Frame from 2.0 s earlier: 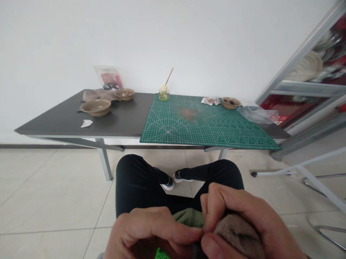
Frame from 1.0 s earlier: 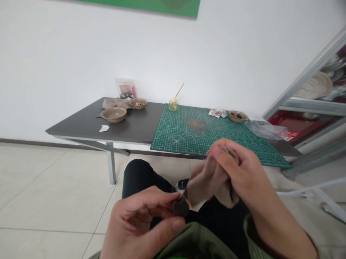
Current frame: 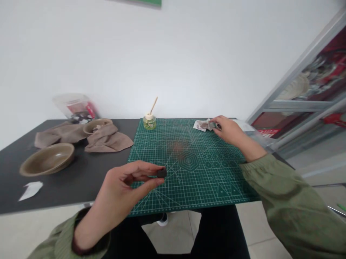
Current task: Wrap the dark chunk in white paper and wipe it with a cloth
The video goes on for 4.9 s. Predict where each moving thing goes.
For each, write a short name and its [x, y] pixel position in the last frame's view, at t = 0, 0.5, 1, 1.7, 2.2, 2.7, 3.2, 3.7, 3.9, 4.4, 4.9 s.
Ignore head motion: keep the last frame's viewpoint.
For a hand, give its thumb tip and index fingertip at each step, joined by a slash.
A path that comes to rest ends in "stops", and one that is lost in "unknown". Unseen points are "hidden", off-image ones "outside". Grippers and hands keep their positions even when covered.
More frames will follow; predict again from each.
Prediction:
small dark chunk: [162, 173] [186, 152] [190, 155] [199, 171] [206, 180] [208, 183] [205, 178] [194, 151] [189, 154] [187, 152] [186, 152]
stained white paper square: [211, 125] [203, 124] [188, 151] [197, 149] [197, 149] [197, 149] [197, 149] [192, 154] [189, 154] [186, 149] [187, 148]
left hand: [164, 180]/[162, 172] [191, 156]/[184, 151] [193, 162]/[188, 152] [204, 179]/[197, 166] [209, 189]/[202, 174] [214, 184]/[209, 177] [207, 182]/[203, 177] [183, 162]/[191, 158] [183, 162]/[189, 160] [180, 159]/[188, 156] [184, 155]/[187, 151]
right hand: [205, 128]/[206, 122] [202, 126]/[202, 121] [194, 156]/[188, 145] [197, 178]/[200, 168] [201, 186]/[207, 177] [203, 189]/[210, 181] [203, 182]/[210, 176] [195, 154]/[192, 152] [189, 157]/[186, 154] [188, 155]/[186, 153] [186, 153]/[187, 151]

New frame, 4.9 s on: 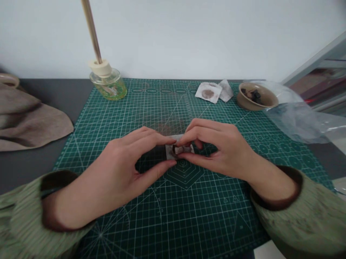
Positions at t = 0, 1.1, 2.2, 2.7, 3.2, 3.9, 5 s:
small dark chunk: [177, 150] [164, 145] [166, 143] [160, 150] [158, 139] [173, 126] [174, 143]
stained white paper square: [178, 147] [195, 132] [185, 140] [183, 138] [176, 146] [176, 146] [172, 147]
left hand: [172, 159]/[179, 148] [160, 147]/[166, 143] [160, 148]/[167, 144] [162, 153]/[161, 150] [162, 142]/[157, 137] [167, 150]/[169, 138] [168, 158]/[171, 147]
right hand: [178, 153]/[179, 149] [195, 130]/[187, 125] [170, 146]/[172, 146] [168, 142]/[174, 142] [181, 117]/[180, 119] [181, 137]/[175, 131] [174, 148]/[174, 142]

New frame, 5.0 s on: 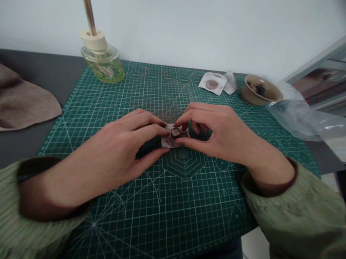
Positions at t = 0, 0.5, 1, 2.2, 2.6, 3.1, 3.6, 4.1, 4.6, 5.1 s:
left hand: [169, 147]/[172, 137] [167, 146]/[173, 137] [166, 143]/[169, 134] [164, 142]/[168, 133] [164, 143]/[168, 132] [163, 142]/[168, 132] [164, 141]/[168, 134] [166, 141]/[168, 135] stops

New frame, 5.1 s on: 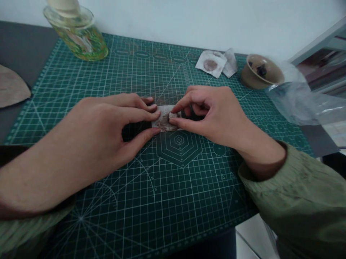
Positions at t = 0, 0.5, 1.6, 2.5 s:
small dark chunk: [172, 117] [163, 121] [171, 116] [175, 117]

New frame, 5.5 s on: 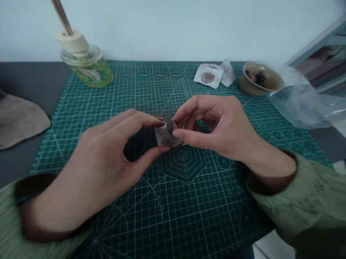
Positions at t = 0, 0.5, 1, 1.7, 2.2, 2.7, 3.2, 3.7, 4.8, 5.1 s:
small dark chunk: [171, 127] [171, 139] [173, 146] [173, 148] stops
stained white paper square: [168, 135] [164, 126] stops
left hand: [167, 144]/[166, 133] [165, 142]/[163, 136] [174, 148]/[170, 143] [176, 168]/[172, 147] [174, 170]/[173, 149] [167, 134]/[171, 151] [176, 173]/[174, 147] [177, 166]/[171, 149] [166, 128]/[173, 146] [175, 160]/[174, 147]
right hand: [167, 142]/[172, 127] [173, 156]/[170, 132] [174, 165]/[170, 142] [177, 171]/[174, 145] [178, 174]/[174, 144] [176, 176]/[172, 146] [178, 174]/[175, 146] [176, 174]/[175, 146] stops

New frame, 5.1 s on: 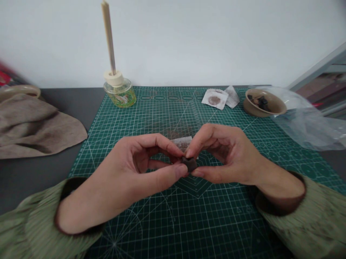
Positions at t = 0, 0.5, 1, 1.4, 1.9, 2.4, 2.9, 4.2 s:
small dark chunk: [189, 164] [188, 163] [186, 161] [186, 158] [185, 159] [183, 155] [182, 155] [186, 149]
stained white paper square: [183, 144] [183, 144] [183, 144] [183, 144] [183, 144] [183, 144] [183, 144] [181, 152]
left hand: [190, 172]/[190, 161] [189, 179]/[189, 161] [191, 170]/[188, 165] [190, 165]/[187, 159] [188, 167]/[184, 163] [185, 159]/[182, 155] [184, 159]/[183, 156] [177, 161]/[180, 148]
right hand: [189, 183]/[192, 162] [190, 182]/[189, 159] [182, 168]/[189, 160] [186, 172]/[188, 153] [186, 171]/[189, 156] [186, 165]/[188, 150] [181, 170]/[184, 153] [187, 155]/[180, 148]

